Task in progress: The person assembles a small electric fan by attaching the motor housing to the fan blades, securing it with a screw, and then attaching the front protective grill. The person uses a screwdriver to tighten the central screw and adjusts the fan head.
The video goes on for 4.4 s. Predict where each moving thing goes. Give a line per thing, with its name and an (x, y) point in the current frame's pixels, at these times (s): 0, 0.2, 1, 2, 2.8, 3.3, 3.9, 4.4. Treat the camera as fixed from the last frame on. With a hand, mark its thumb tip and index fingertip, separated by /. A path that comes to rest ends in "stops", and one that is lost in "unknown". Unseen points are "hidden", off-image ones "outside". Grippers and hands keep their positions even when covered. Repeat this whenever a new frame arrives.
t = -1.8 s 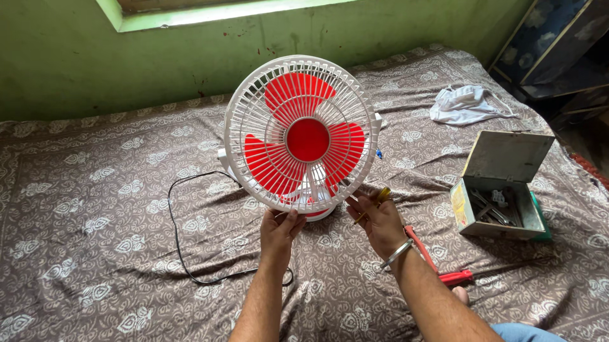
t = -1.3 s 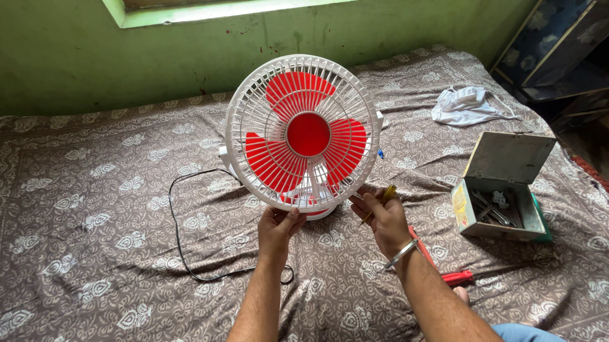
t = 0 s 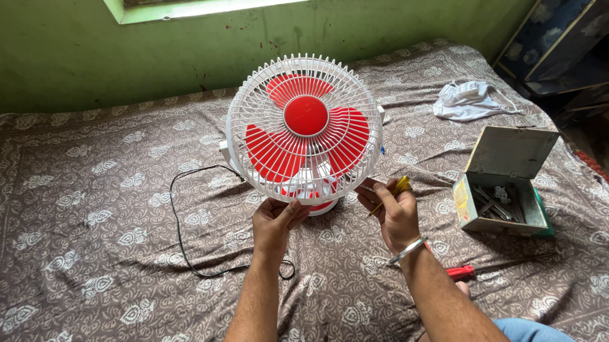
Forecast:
small yellow screwdriver: (392, 194) (392, 193) (364, 186) (335, 201) (339, 193) (345, 190) (409, 196) hidden
left hand: (296, 201)/(293, 198) (296, 202)/(293, 198) (287, 193)/(276, 192) (317, 206)/(323, 206) (314, 205)/(320, 205) (315, 205)/(320, 203) (317, 204)/(320, 202) (317, 201)/(322, 197)
right hand: (378, 186)/(385, 183) (378, 188)/(385, 185) (363, 192)/(362, 180) (328, 205)/(334, 194) (336, 195)/(339, 191) (342, 192)/(342, 188) (404, 191)/(400, 194) (383, 136)/(375, 139)

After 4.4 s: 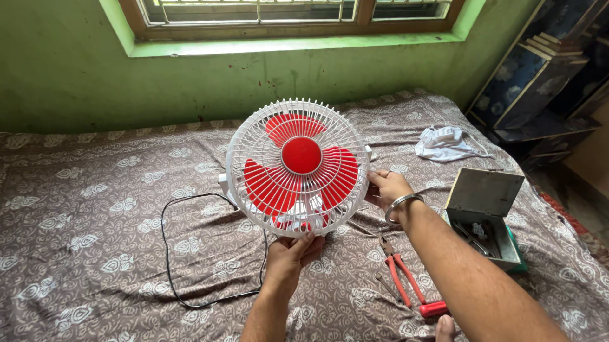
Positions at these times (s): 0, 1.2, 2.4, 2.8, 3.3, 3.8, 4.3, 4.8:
white table fan with red blades: (300, 167) (306, 178) stops
left hand: (309, 233)/(313, 229) (303, 245)/(308, 238) (298, 245)/(307, 236) (300, 244)/(307, 236) (296, 245)/(304, 235) (299, 241)/(304, 233) (282, 239)/(268, 228) (245, 206)/(220, 195)
right hand: (370, 172)/(362, 175) (324, 93)/(323, 83) (284, 110)/(280, 108) (281, 111)/(281, 110) (261, 124)/(261, 129) (234, 156)/(227, 157) (231, 147)/(216, 133) (348, 109)/(346, 117)

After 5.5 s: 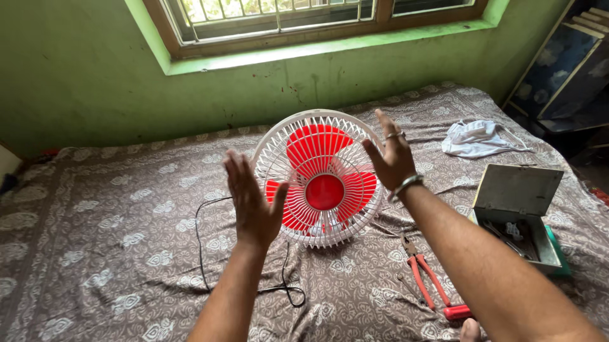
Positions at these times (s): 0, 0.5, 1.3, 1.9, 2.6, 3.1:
left hand: (289, 184)/(240, 155) (316, 192)/(270, 149) (309, 217)/(263, 171) (306, 213)/(263, 172) (306, 215)/(265, 173) (299, 234)/(258, 189)
right hand: (367, 143)/(381, 112) (353, 181)/(380, 128) (369, 194)/(392, 140) (365, 189)/(386, 141) (353, 201)/(377, 149) (369, 214)/(394, 158)

